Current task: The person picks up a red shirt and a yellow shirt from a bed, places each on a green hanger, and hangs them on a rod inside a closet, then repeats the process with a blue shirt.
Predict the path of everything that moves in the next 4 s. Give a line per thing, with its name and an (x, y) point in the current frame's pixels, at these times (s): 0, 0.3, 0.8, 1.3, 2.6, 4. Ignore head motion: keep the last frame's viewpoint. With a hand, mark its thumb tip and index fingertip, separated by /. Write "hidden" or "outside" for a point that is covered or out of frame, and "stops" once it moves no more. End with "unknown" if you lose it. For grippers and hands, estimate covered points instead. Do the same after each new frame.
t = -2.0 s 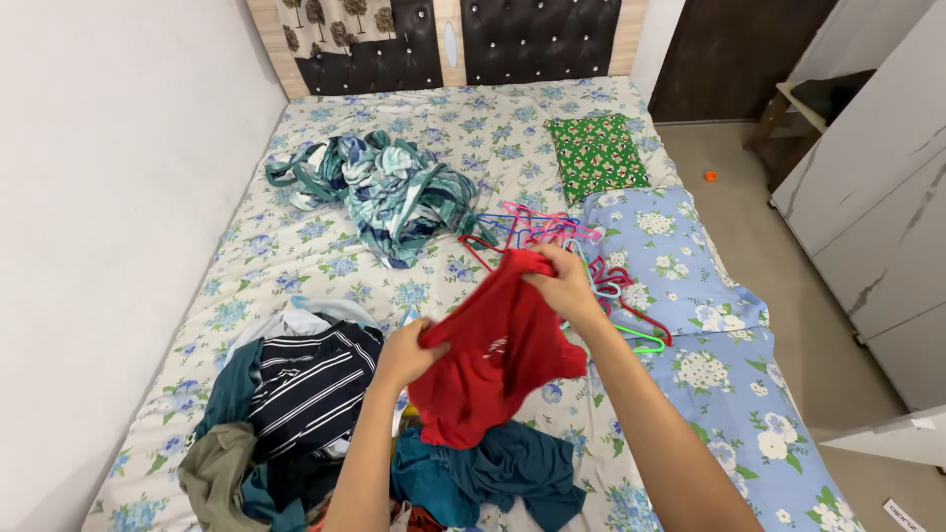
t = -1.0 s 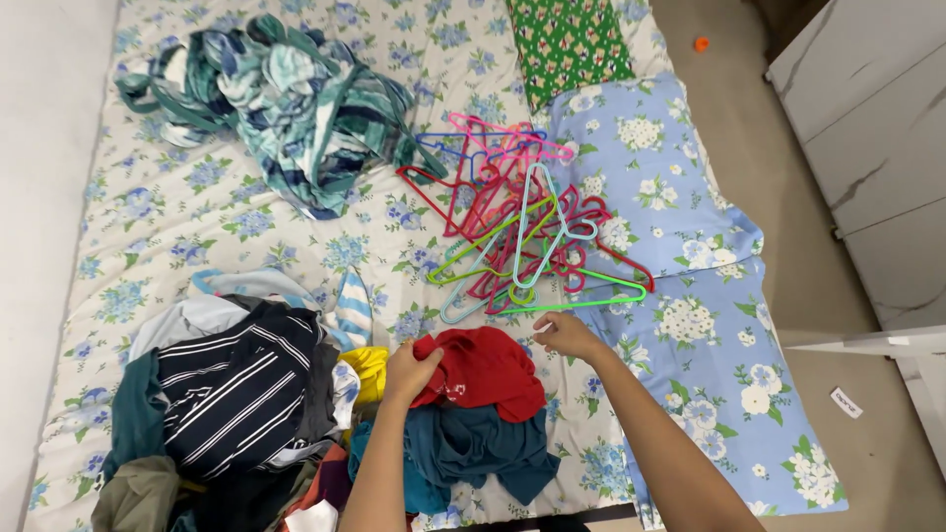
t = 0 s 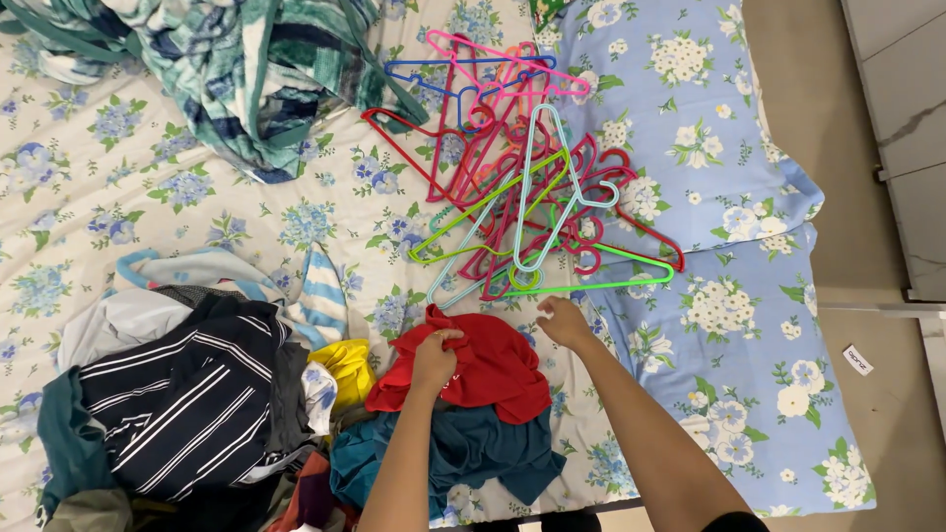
red T-shirt: (476, 366) (487, 365) (476, 356) (467, 353) outside outside
lime green hanger: (495, 216) (502, 216) (488, 244) (487, 253) (412, 320) (477, 298)
left hand: (446, 349)/(460, 330) (465, 329)/(463, 330) (450, 337)/(463, 331) (454, 337)/(453, 338) (444, 456)/(456, 418) outside
right hand: (538, 319)/(541, 307) (514, 287)/(511, 274) (507, 277)/(506, 266) (500, 294)/(504, 281) (475, 358)/(460, 380) (624, 406)/(595, 392)

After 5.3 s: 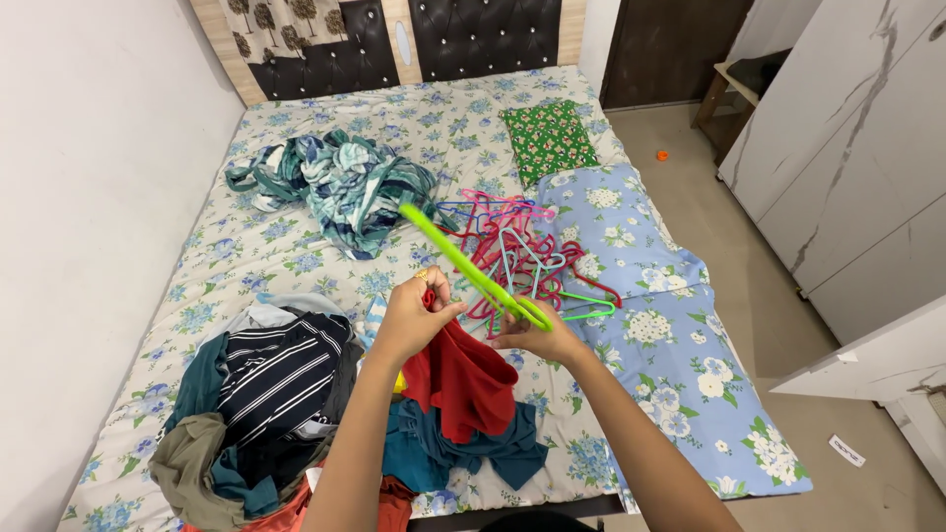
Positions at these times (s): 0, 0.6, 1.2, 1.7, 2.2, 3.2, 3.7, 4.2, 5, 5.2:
red T-shirt: (458, 377) (471, 355) (488, 346) (468, 368) (468, 368) (464, 353) (462, 347) (481, 359) (495, 328) (490, 327)
lime green hanger: (476, 273) (536, 217) (547, 225) (502, 267) (509, 231) (484, 299) (482, 301) (482, 315) (493, 258) (487, 249)
left hand: (464, 307)/(442, 303) (448, 311)/(440, 290) (435, 316)/(448, 287) (443, 312)/(456, 287) (441, 305)/(463, 279) (386, 299)/(409, 289) (354, 299)/(377, 284) (429, 319)/(451, 299) (422, 289)/(406, 285) (419, 277)/(404, 275)
right hand: (494, 344)/(511, 324) (513, 304)/(537, 295) (524, 308)/(549, 297) (564, 264)/(554, 284) (559, 271)/(548, 276) (539, 303)/(551, 324) (528, 300)/(549, 321) (495, 318)/(506, 321) (587, 292)/(596, 249) (591, 276)/(594, 263)

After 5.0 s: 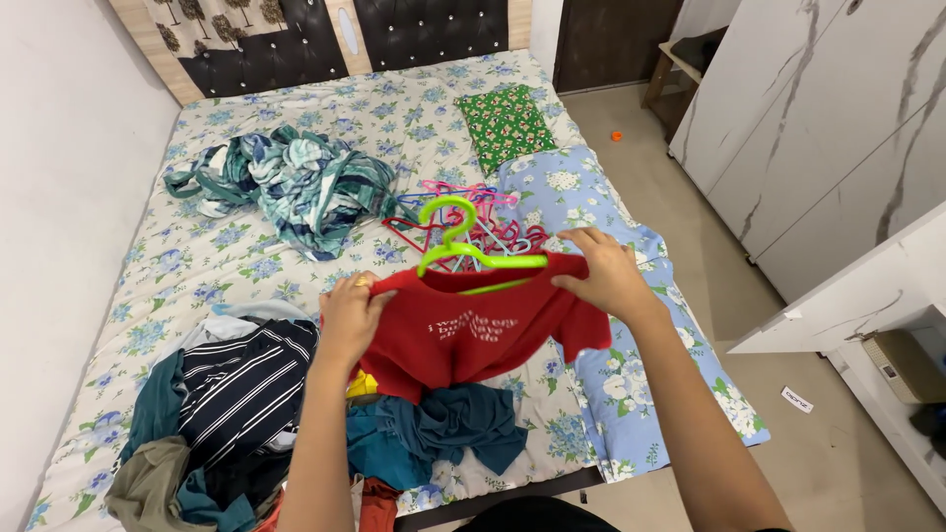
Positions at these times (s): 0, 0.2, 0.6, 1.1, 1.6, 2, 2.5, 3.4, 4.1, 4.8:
red T-shirt: (470, 325) (464, 324) (470, 333) (429, 296) (458, 277) (452, 315) (532, 342) outside outside outside
lime green hanger: (461, 256) (454, 247) (470, 250) (401, 166) (461, 110) (477, 163) (575, 180) outside outside hidden
left hand: (392, 293)/(375, 291) (388, 282)/(372, 280) (402, 279)/(391, 267) (328, 209)/(314, 203) (269, 181)/(281, 203) (334, 197)/(327, 188) (442, 199)/(427, 191) (876, 167)/(852, 164) outside outside
right hand: (556, 280)/(560, 238) (559, 264)/(560, 251) (503, 274)/(517, 255) (536, 201)/(549, 180) (579, 172)/(607, 170) (592, 238)/(611, 234) (693, 282)/(703, 279) outside outside outside

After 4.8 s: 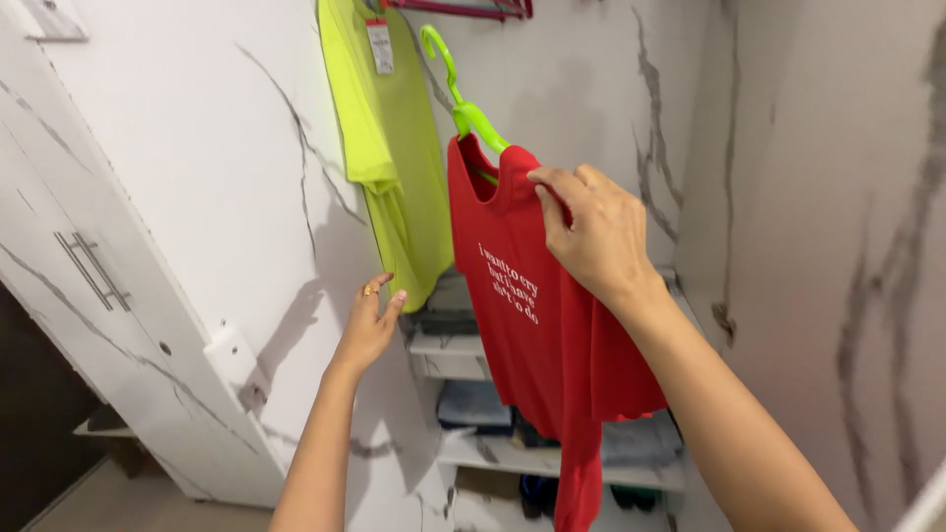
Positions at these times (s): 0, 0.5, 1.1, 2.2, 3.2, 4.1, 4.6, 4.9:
red T-shirt: (540, 325) (505, 253) (460, 236) (414, 172) (404, 162) (421, 147) stops
lime green hanger: (470, 118) (454, 93) (417, 91) (382, 5) outside (387, 12) stops
bunch of empty colorful hangers: (473, 7) (473, 7) (473, 7) (473, 7) (473, 7) (474, 8) (508, 5) outside
left hand: (401, 294)/(388, 277) (428, 225)/(409, 213) (407, 168)/(396, 152) (374, 94)/(362, 61) (368, 97)/(360, 63) (394, 94)/(391, 59) (460, 78)/(446, 36) (491, 87)/(476, 47)
right hand: (543, 190)/(537, 178) (491, 138)/(488, 128) (434, 125)/(429, 113) (383, 53)/(384, 38) (362, 18)/(364, 13) outside (488, 4)/(487, 5) outside/(536, 1)

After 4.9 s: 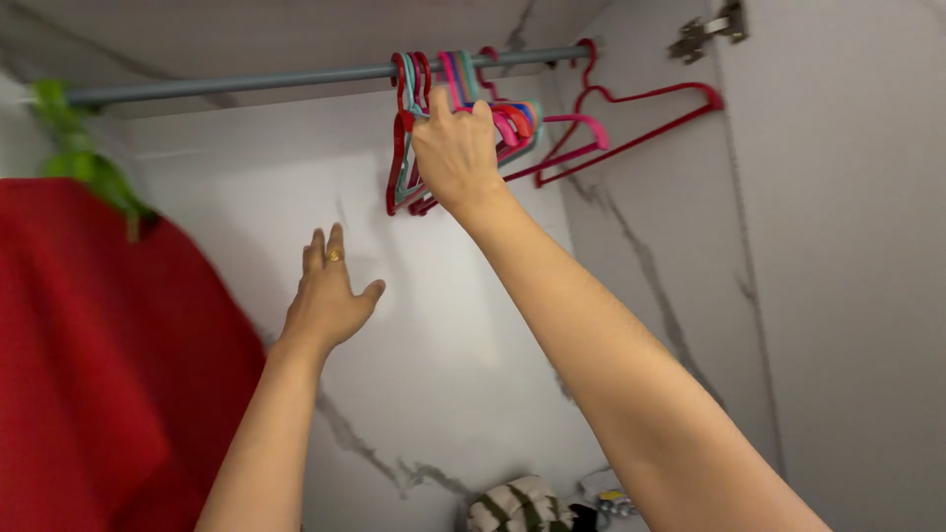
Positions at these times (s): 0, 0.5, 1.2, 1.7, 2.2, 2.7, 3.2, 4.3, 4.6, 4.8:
bunch of empty colorful hangers: (451, 136) (591, 113) (618, 134) (618, 134) hidden hidden hidden hidden hidden hidden
left hand: (380, 287)/(332, 226) (482, 279)/(444, 227) (372, 312)/(329, 262) (177, 458)/(140, 408) outside unknown
right hand: (437, 143)/(436, 146) (579, 111)/(581, 112) (466, 225)/(454, 218) (303, 406)/(291, 408) outside outside unknown

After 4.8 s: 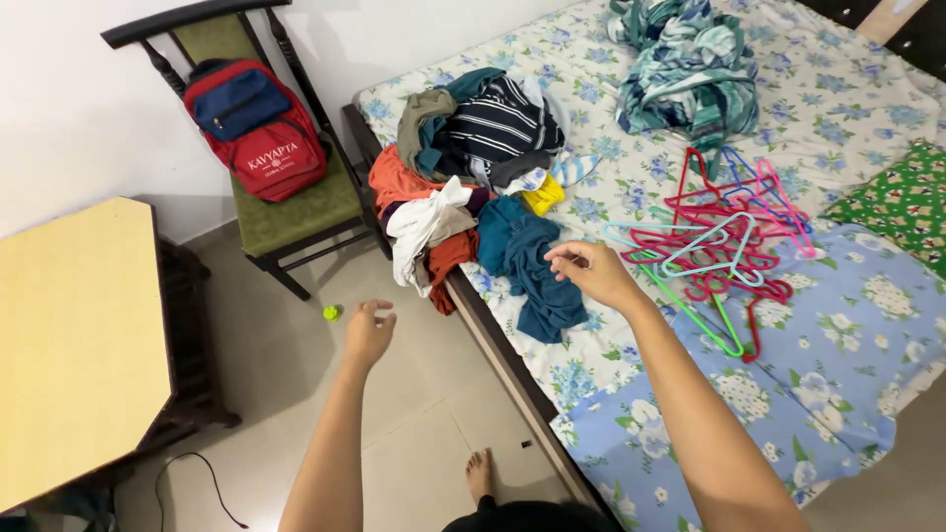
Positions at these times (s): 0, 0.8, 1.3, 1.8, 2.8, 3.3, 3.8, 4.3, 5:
yellow T-shirt: (542, 195) (542, 195) (542, 195) (542, 195) (552, 186) (552, 107) (566, 92) (603, 104) (609, 133)
white garment: (429, 229) (429, 229) (440, 211) (432, 248) stops
left hand: (392, 316)/(388, 307) (385, 214)/(383, 208) (434, 189)/(432, 184) (481, 187)/(482, 184) (492, 187)/(495, 185) (511, 144)/(513, 139) (534, 120)/(530, 90) (565, 51)/(575, 46) (595, 41)/(589, 63)
right hand: (555, 263)/(549, 260) (501, 193)/(498, 195) (529, 181)/(528, 184) (554, 212)/(557, 212) (571, 182)/(572, 179) (582, 88)/(585, 85) (610, 3)/(614, 3) (686, 45)/(725, 20) (694, 143)/(704, 146)

